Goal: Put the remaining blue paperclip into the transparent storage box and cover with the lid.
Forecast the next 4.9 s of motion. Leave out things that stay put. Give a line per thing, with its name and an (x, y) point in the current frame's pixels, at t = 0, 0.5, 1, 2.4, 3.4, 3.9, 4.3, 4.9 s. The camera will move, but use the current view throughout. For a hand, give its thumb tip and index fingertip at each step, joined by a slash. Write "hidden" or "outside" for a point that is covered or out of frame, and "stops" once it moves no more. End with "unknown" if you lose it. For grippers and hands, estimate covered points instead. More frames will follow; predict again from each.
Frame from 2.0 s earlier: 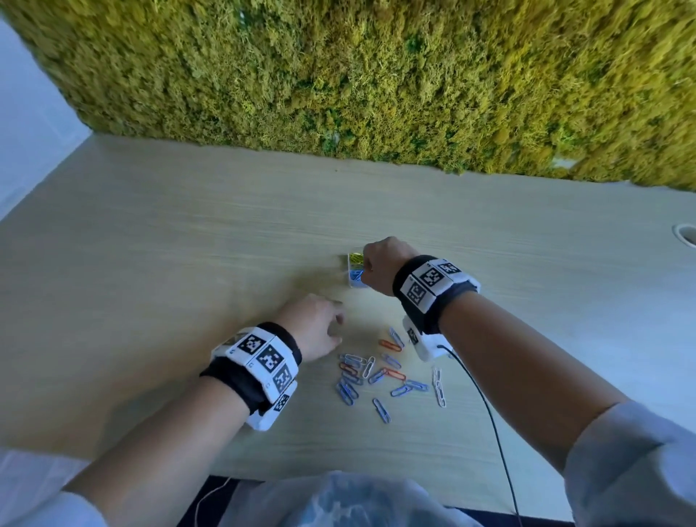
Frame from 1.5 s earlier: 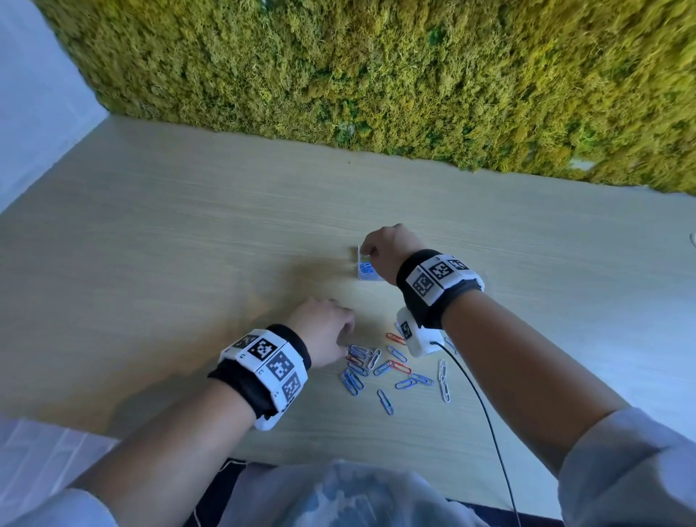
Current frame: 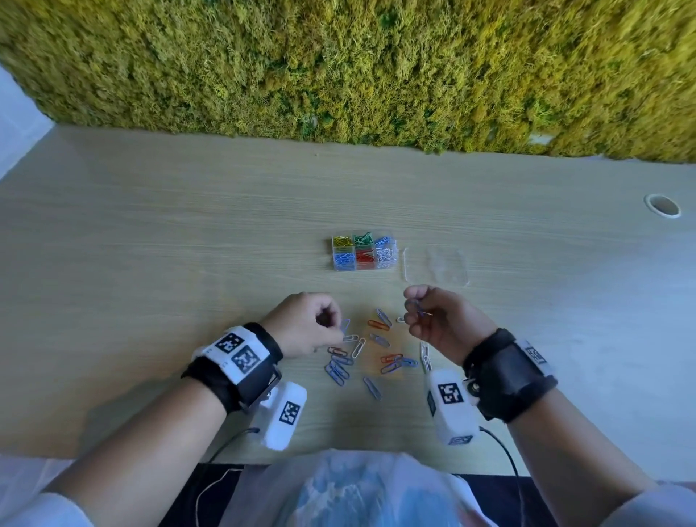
left hand: (335, 335)/(338, 328) (334, 347)/(336, 344) (339, 367)/(341, 367) (339, 358)/(336, 356) (352, 260)/(367, 262) (388, 230)/(402, 234) (367, 222)/(380, 232) (378, 318)/(380, 312)
right hand: (416, 306)/(407, 295) (378, 335)/(389, 338) (403, 325)/(395, 306) (395, 317)/(384, 322) (423, 247)/(407, 248) (448, 286)/(440, 285) (432, 272)/(420, 272) (408, 245)/(398, 250)

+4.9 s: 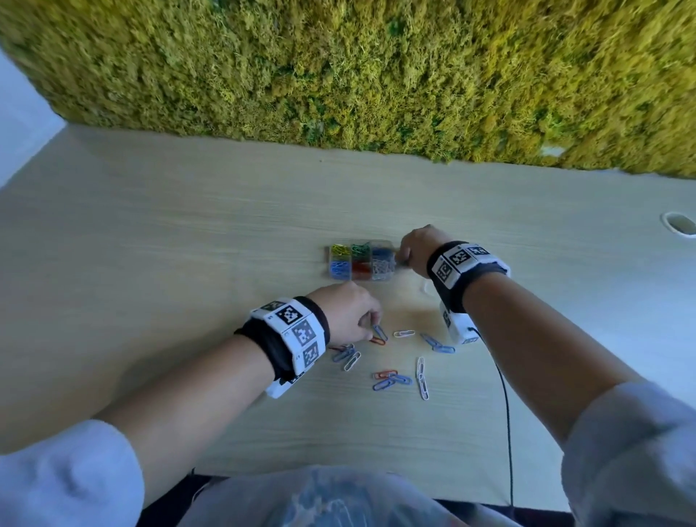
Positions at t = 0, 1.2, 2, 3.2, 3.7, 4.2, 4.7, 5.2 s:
blue paperclip: (383, 384) (383, 384) (383, 384) (383, 384) (383, 384) (406, 352) (415, 332) hidden
left hand: (373, 332)/(376, 325) (386, 324)/(387, 324) (342, 352)/(341, 353) (386, 377)/(383, 377) (378, 359)/(371, 359) (366, 342)/(373, 333) (341, 329)/(355, 334) (322, 296)/(333, 302)
right hand: (409, 257)/(399, 261) (447, 296)/(440, 290) (437, 349)/(450, 355) (427, 346)/(423, 341) (419, 340)/(419, 337) (402, 347)/(410, 348) (423, 345)/(415, 327) (414, 355)/(398, 361)

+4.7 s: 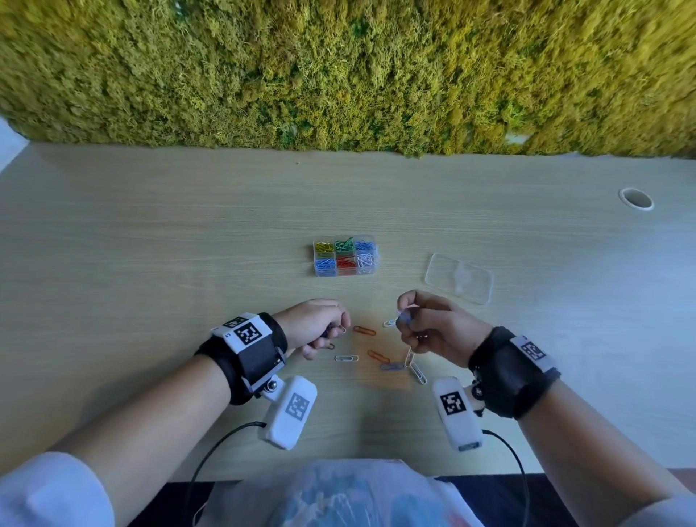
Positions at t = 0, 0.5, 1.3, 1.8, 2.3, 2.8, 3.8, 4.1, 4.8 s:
blue paperclip: (391, 366) (391, 366) (402, 315) (409, 283) hidden hidden hidden hidden hidden
left hand: (332, 323)/(346, 327) (310, 293)/(322, 298) (322, 252)/(340, 255) (306, 252)/(317, 256) (308, 271)/(316, 274) (335, 329)/(335, 325) (327, 330)/(334, 321) (329, 327)/(336, 324) (371, 346)/(372, 350)
right hand: (412, 330)/(403, 313) (405, 341)/(389, 347) (391, 354)/(399, 357) (397, 278)/(395, 282) (398, 249)/(404, 252) (373, 233)/(361, 235) (381, 231)/(359, 238) (379, 247)/(364, 253) (367, 326)/(365, 316)

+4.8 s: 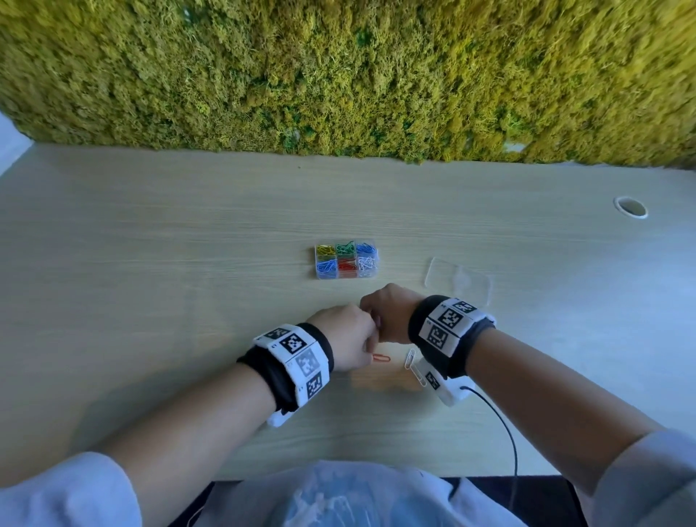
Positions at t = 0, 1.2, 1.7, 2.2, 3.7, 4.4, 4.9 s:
white paperclip: (409, 359) (409, 359) (409, 359) (409, 359) (444, 345) hidden hidden
left hand: (372, 348)/(372, 352) (341, 254)/(354, 257) (326, 269)/(333, 275) (345, 327)/(341, 332) (357, 357)/(351, 353) (357, 259)/(371, 257) (357, 252)/(373, 249)
right hand: (368, 328)/(365, 318) (398, 267)/(378, 267) (398, 307)/(393, 310) (397, 320)/(391, 315) (437, 340)/(428, 332) (413, 375)/(416, 377) (415, 358)/(419, 361)

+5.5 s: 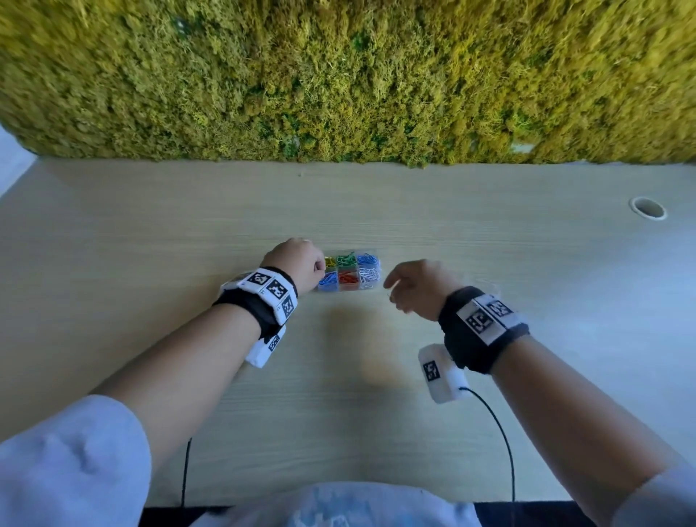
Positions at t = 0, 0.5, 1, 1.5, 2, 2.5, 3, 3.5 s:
clear plastic lid: (476, 286) (476, 286) (476, 286) (476, 286) (476, 286) (461, 285) (449, 284) (327, 261)
left hand: (318, 266)/(321, 277) (317, 266)/(316, 276) (313, 261)/(320, 272) (320, 262)/(319, 272) (348, 262)/(348, 268) (328, 298)/(314, 233) (327, 289)/(319, 238) (329, 288)/(320, 250)
right hand: (402, 293)/(384, 295) (383, 266)/(372, 266) (386, 269)/(374, 270) (380, 266)/(360, 258) (382, 262)/(363, 263) (384, 259)/(373, 256) (453, 308)/(460, 265) (345, 286)/(340, 245)

